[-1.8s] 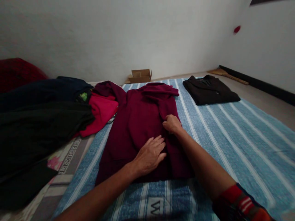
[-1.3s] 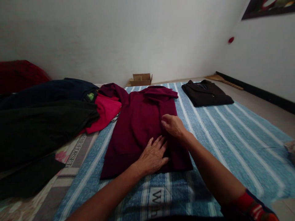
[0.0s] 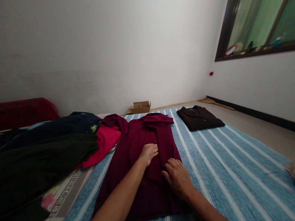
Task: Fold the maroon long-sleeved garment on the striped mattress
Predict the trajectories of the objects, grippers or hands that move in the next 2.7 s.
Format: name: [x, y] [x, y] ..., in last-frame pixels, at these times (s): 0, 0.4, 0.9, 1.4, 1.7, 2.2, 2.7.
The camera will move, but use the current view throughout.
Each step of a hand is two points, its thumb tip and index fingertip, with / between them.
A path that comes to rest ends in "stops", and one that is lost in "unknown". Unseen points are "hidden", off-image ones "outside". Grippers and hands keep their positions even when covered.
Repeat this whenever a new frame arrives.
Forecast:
maroon long-sleeved garment: [138, 150] [141, 146] [142, 143] [142, 141] [142, 141] [143, 139] [141, 136]
left hand: [158, 145]/[157, 145] [165, 134]/[165, 133] [166, 133]/[167, 131] [165, 127]/[166, 125] [165, 128]/[166, 127] [164, 127]/[165, 127] [163, 125]/[162, 125]
right hand: [165, 171]/[165, 169] [164, 172]/[165, 166] [164, 174]/[165, 164] [163, 176]/[164, 164] [162, 177]/[165, 163] [155, 166]/[159, 151] [151, 169]/[155, 154]

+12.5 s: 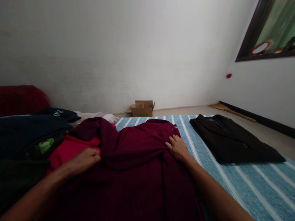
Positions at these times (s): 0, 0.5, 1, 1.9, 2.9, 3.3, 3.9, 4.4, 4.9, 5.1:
maroon long-sleeved garment: [141, 167] [141, 166] [149, 165] [142, 167] [142, 168] stops
left hand: [98, 154]/[93, 160] [156, 132]/[155, 134] [163, 130]/[162, 130] [156, 138]/[151, 137] [158, 136]/[156, 136] [161, 134]/[159, 133] [162, 136]/[162, 133] [158, 138]/[156, 136] [155, 138]/[153, 139] [154, 140]/[154, 139]

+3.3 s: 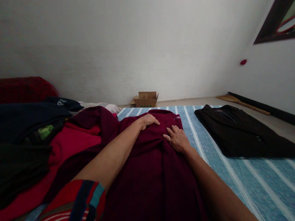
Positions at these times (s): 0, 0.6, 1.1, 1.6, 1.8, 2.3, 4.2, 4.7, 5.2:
maroon long-sleeved garment: [142, 157] [142, 157] [143, 157] [143, 158] [144, 158] [143, 158] [139, 166] [140, 166] [139, 163]
left hand: [162, 125]/[159, 123] [162, 126]/[162, 123] [159, 128]/[156, 126] [155, 129]/[153, 129] [155, 130]/[154, 129] [155, 131]/[152, 130] [97, 166]/[97, 166] [87, 178]/[85, 178] [89, 152]/[94, 150]

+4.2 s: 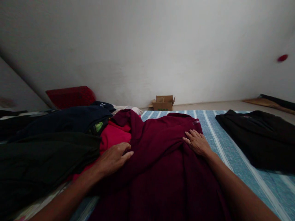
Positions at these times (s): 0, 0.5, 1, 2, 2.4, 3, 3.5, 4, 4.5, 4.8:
maroon long-sleeved garment: [161, 160] [162, 160] [161, 157] [164, 157] [165, 168] [156, 156] [166, 165] [168, 167] stops
left hand: [132, 153]/[131, 154] [124, 161]/[122, 161] [125, 142]/[127, 141] [172, 134]/[173, 134] [177, 147]/[180, 145] [178, 152]/[179, 154] [180, 143]/[182, 144] [180, 146]/[181, 146] stops
right hand: [183, 139]/[185, 133] [183, 139]/[185, 132] [183, 138]/[185, 132] [183, 138]/[185, 131] [183, 137]/[185, 131] [183, 137]/[185, 131] [185, 137]/[185, 131] [184, 137]/[186, 131] [185, 136]/[186, 131] [188, 134]/[187, 130]

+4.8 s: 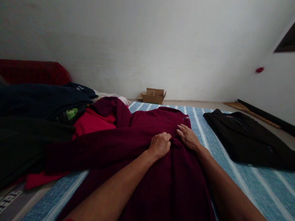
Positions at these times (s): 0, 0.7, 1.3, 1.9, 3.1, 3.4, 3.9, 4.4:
maroon long-sleeved garment: [156, 164] [156, 164] [156, 163] [148, 152] stops
left hand: [168, 142]/[170, 142] [168, 142]/[170, 141] [169, 141]/[171, 141] [176, 150]/[171, 149] [172, 152]/[174, 146] stops
right hand: [178, 131]/[177, 126] [178, 145]/[175, 130] [176, 145]/[174, 131] [176, 145]/[174, 131] [177, 143]/[173, 131] [178, 142]/[170, 138] [178, 140]/[175, 142] [176, 138]/[175, 137]

